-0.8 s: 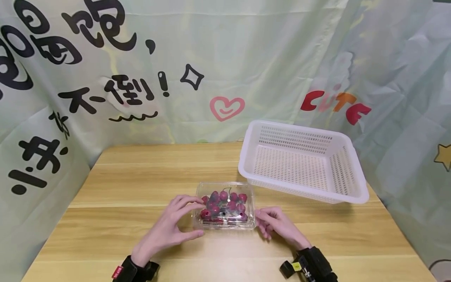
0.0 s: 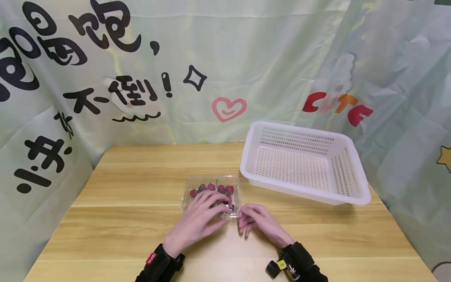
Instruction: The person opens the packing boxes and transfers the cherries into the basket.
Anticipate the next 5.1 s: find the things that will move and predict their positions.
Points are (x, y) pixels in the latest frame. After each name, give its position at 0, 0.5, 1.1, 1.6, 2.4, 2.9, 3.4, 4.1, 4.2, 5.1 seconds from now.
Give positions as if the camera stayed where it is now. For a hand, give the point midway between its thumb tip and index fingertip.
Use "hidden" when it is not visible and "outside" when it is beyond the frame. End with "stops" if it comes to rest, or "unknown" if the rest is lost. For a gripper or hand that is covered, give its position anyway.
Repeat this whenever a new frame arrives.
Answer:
clear plastic clamshell box: (211, 197) (210, 195) (210, 196) (209, 195) (211, 195) (219, 193) (219, 192) (219, 194) (218, 196) (211, 202)
left hand: (231, 221) (236, 214) (238, 217) (240, 214) (241, 209) (223, 204) (205, 190) (197, 186) (195, 186) (188, 182)

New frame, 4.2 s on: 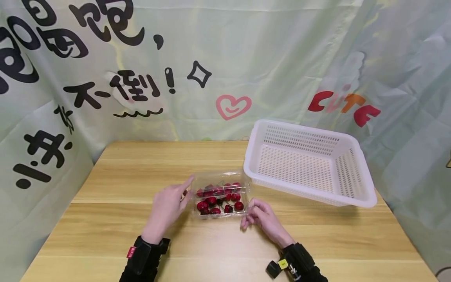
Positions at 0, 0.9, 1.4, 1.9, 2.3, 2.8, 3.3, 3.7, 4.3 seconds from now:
clear plastic clamshell box: (221, 196) (213, 201) stops
right hand: (252, 215) (250, 222) (251, 222) (250, 224) (255, 217) (238, 203) (233, 208) stops

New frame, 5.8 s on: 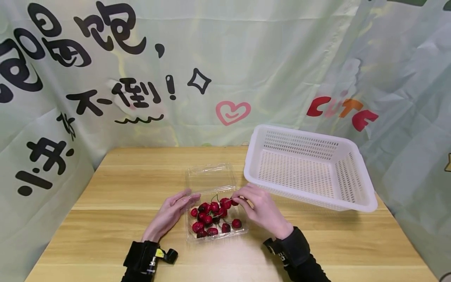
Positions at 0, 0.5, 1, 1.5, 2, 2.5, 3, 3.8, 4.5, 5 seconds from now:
pair of red cherries: (230, 203) (239, 187) (251, 173) (261, 169) (267, 175) stops
right hand: (237, 201) (248, 189) (262, 179) (271, 175) (274, 175) (276, 176) (275, 176) (259, 182) (236, 198) (226, 200)

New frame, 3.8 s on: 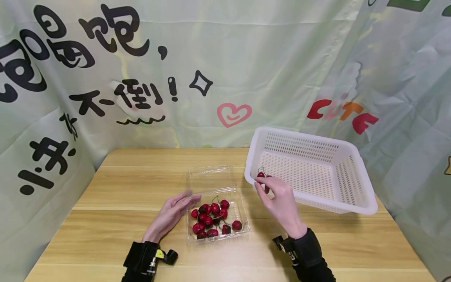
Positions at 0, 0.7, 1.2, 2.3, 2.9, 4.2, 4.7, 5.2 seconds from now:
pair of red cherries: (220, 206) (220, 206) (220, 206) (219, 206) (222, 206) (223, 204) (226, 201) (228, 196)
right hand: (260, 183) (236, 199) (226, 201) (219, 203) (224, 202) (224, 203) (226, 202) (235, 191)

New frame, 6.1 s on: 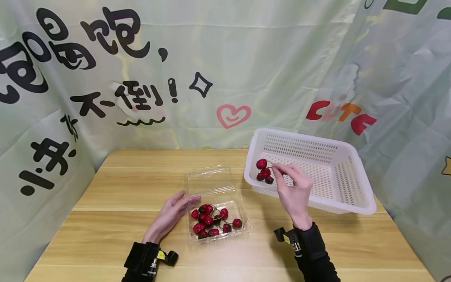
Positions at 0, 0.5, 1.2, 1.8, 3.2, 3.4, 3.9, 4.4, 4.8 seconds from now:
pair of red cherries: (264, 168) (277, 168) (281, 181) (282, 183) (280, 186) stops
left hand: (189, 194) (184, 193) (181, 187) (198, 202) (206, 214) (205, 214) (205, 221) (203, 221) (203, 225)
right hand: (279, 168) (291, 166) (291, 173) (290, 175) (255, 216) (260, 214) (262, 210) stops

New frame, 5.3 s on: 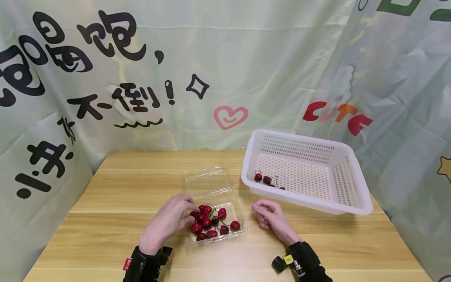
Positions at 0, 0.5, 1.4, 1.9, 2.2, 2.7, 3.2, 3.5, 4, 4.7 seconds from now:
pair of red cherries: (196, 222) (197, 222) (203, 214) (216, 200) (222, 191) (229, 181) (239, 173) (246, 173) (250, 173) (255, 179)
left hand: (200, 217) (200, 219) (197, 211) (204, 203) (211, 195) (219, 185) (231, 175) (238, 173) (245, 173) (244, 174)

